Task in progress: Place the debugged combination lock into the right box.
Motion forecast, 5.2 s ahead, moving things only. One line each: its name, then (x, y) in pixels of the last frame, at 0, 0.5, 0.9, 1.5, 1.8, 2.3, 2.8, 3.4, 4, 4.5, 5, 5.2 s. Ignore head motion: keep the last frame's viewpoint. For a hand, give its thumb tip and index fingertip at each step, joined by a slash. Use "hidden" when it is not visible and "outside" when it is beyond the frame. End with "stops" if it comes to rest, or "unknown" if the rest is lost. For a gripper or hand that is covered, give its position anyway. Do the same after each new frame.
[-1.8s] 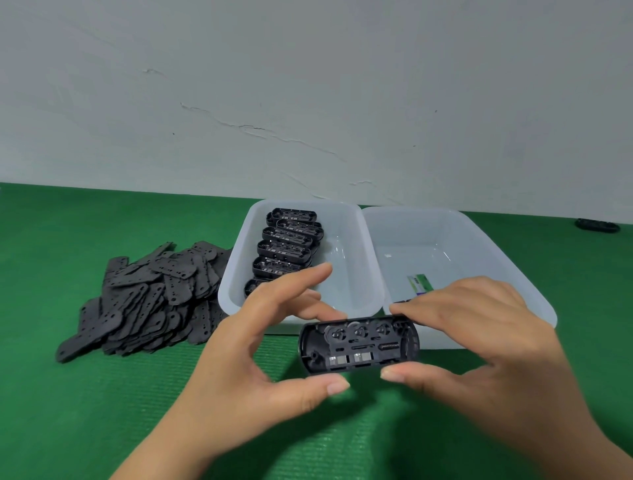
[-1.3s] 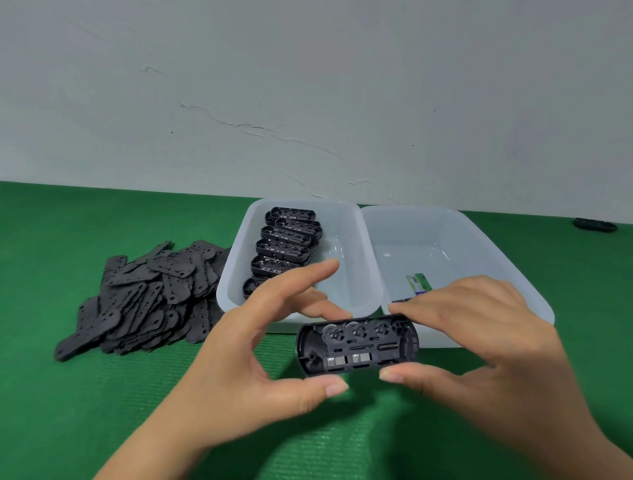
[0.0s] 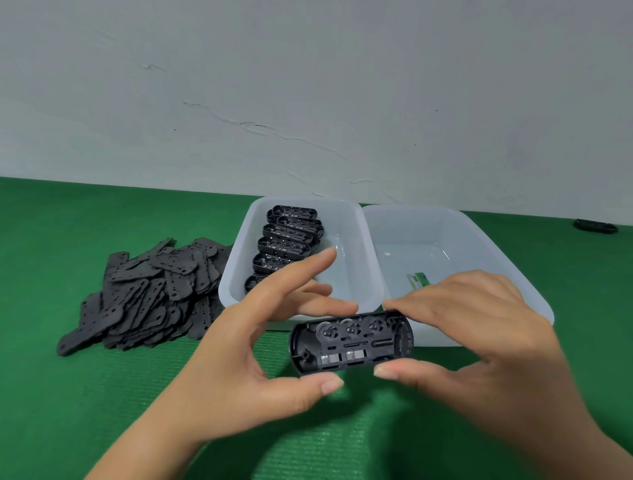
black combination lock casing: (351, 342) (350, 342) (348, 341) (354, 343) (356, 339) (352, 339) (347, 340) (330, 353) (335, 349) stops
left hand: (344, 368)/(328, 243) (342, 370)/(327, 240) (341, 367)/(319, 239) (345, 371)/(324, 241) (345, 366)/(308, 236) (342, 364)/(306, 237) (338, 366)/(304, 233) (331, 374)/(316, 236) (333, 367)/(314, 232) (334, 370)/(318, 235) (336, 370)/(312, 233) (337, 369)/(309, 231)
right hand: (377, 359)/(387, 307) (373, 359)/(384, 304) (374, 361)/(385, 306) (378, 361)/(387, 309) (381, 359)/(390, 306) (377, 359)/(387, 306) (371, 358)/(383, 306) (357, 373)/(367, 313) (361, 369)/(374, 310) stops

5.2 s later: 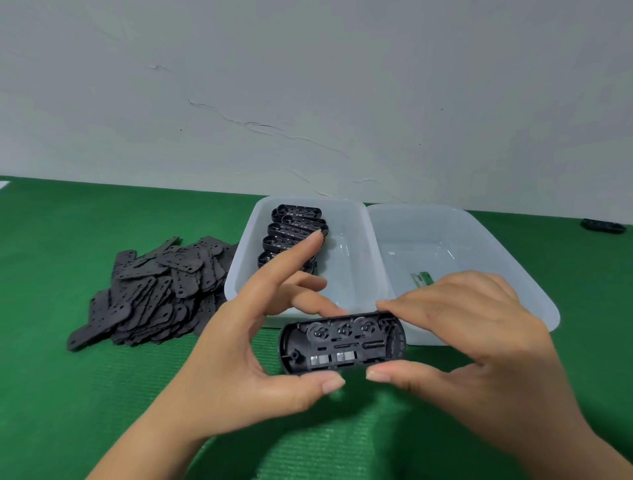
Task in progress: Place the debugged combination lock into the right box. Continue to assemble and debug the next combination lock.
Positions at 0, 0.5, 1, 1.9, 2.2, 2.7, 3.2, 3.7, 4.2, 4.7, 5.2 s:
black combination lock casing: (342, 343) (345, 341) (344, 340) (333, 388) (333, 389) (333, 389) (333, 389) (333, 389) (330, 388) stops
flat black cover plate: hidden hidden hidden hidden (183, 255) (334, 311) (346, 312) (338, 356) (332, 386) stops
left hand: (342, 364)/(314, 229) (343, 362)/(316, 229) (343, 367)/(318, 232) (192, 309)/(184, 285) (168, 257)/(174, 253) (321, 296)/(315, 270) (341, 326)/(330, 286) (332, 379)/(325, 346) (319, 422)/(319, 353) (313, 413)/(318, 354) (312, 414)/(320, 375)
right hand: (367, 363)/(379, 307) (368, 360)/(380, 305) (368, 360)/(380, 304) (345, 410)/(360, 373) (345, 364)/(344, 345) (342, 305)/(333, 301) (371, 305)/(375, 309) (361, 352)/(362, 355) (348, 380)/(353, 382) (347, 379)/(351, 384) (361, 388)/(350, 390)

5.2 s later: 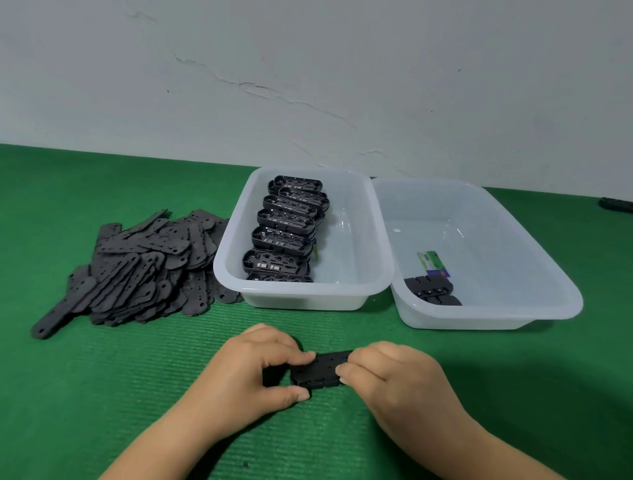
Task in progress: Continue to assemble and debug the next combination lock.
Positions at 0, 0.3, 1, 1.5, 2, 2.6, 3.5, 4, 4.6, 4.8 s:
black combination lock casing: (327, 372) (326, 370) (326, 370) (327, 368) (328, 359) (325, 351) (351, 302) (370, 305) (379, 314) (374, 315)
left hand: (309, 400)/(318, 360) (311, 396)/(318, 364) (314, 389)/(326, 352) (322, 412)/(313, 362) (320, 370)/(307, 366) (322, 369)/(321, 353) (321, 285)/(348, 278) (370, 334)/(375, 268) (381, 353)/(383, 287) (376, 331)/(379, 284)
right hand: (361, 374)/(350, 376) (352, 378)/(341, 367) (344, 375)/(352, 374) (337, 386)/(342, 358) (335, 367)/(344, 364) (326, 360)/(332, 346) (399, 299)/(358, 266) (431, 313)/(396, 268) (457, 332)/(408, 276) (454, 332)/(406, 277)

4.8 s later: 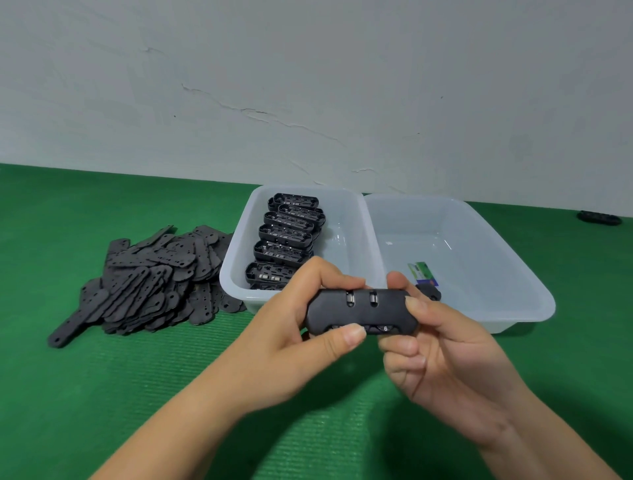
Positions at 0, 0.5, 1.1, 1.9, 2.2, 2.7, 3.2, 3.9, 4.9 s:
black combination lock casing: (361, 312) (356, 312) (358, 316) (347, 319) (350, 318) stops
left hand: (365, 328)/(367, 288) (364, 332)/(360, 294) (367, 339)/(363, 298) (368, 349)/(351, 302) (366, 348)/(352, 300) (372, 344)/(357, 300) (377, 349)/(359, 302) stops
right hand: (425, 325)/(390, 282) (418, 327)/(381, 284) (424, 331)/(385, 286) (411, 335)/(371, 292) (414, 337)/(373, 291) (416, 335)/(375, 288) (422, 339)/(375, 291) stops

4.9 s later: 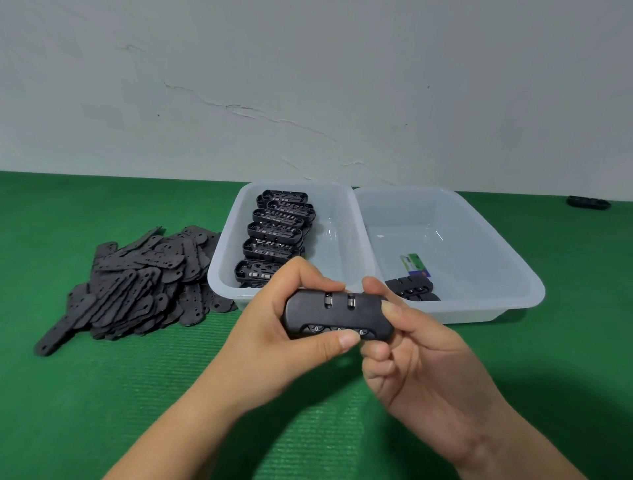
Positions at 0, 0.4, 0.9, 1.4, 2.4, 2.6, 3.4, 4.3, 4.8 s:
black combination lock casing: (338, 315) (336, 308) (340, 304) (334, 311) (335, 314) (333, 314) (341, 310) (340, 315) (352, 292)
left hand: (361, 344)/(342, 298) (370, 358)/(342, 296) (373, 327)/(353, 277) (370, 342)/(356, 291) (376, 345)/(358, 296) (374, 344)/(356, 295) (346, 333)/(346, 269) (305, 324)/(312, 294) (300, 296)/(308, 295)
right hand: (402, 330)/(358, 286) (380, 315)/(355, 283) (385, 307)/(361, 279) (374, 315)/(353, 285) (377, 314)/(352, 289) (373, 314)/(350, 289) (384, 314)/(359, 286) (369, 312)/(347, 315) (368, 303)/(370, 269)

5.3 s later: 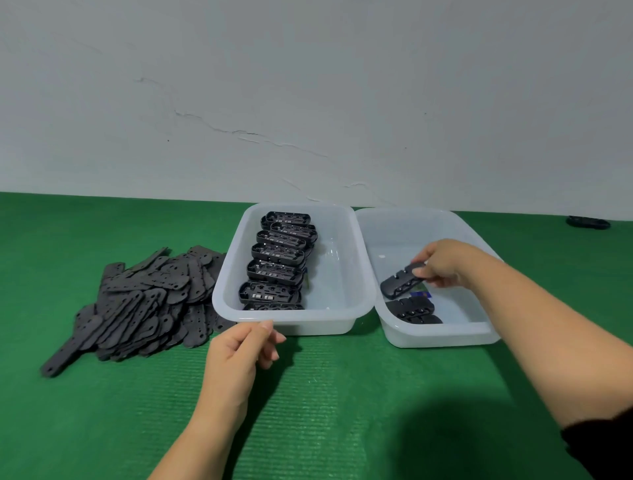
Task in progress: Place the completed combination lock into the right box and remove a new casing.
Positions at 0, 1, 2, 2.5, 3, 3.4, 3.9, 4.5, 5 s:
black combination lock casing: (404, 280) (396, 296) (396, 296) (396, 296) (396, 296) hidden hidden hidden hidden
black combination lock casing: (278, 254) (271, 252) (302, 329) (295, 335) (295, 341) (292, 345) (285, 348) (293, 354) (291, 356)
left hand: (266, 321)/(283, 344) (248, 309)/(280, 330) (319, 368)/(283, 290) (325, 359)/(303, 296) (332, 367)/(303, 258) (331, 369)/(292, 252) (329, 369)/(287, 248) (330, 374)/(293, 247) (328, 380)/(296, 244)
right hand: (419, 273)/(412, 272) (277, 263)/(306, 256) (338, 354)/(350, 317) (348, 363)/(356, 309) (360, 366)/(360, 311) (360, 371)/(360, 315) (357, 375)/(357, 315) (357, 378)/(360, 319) (355, 380)/(358, 321)

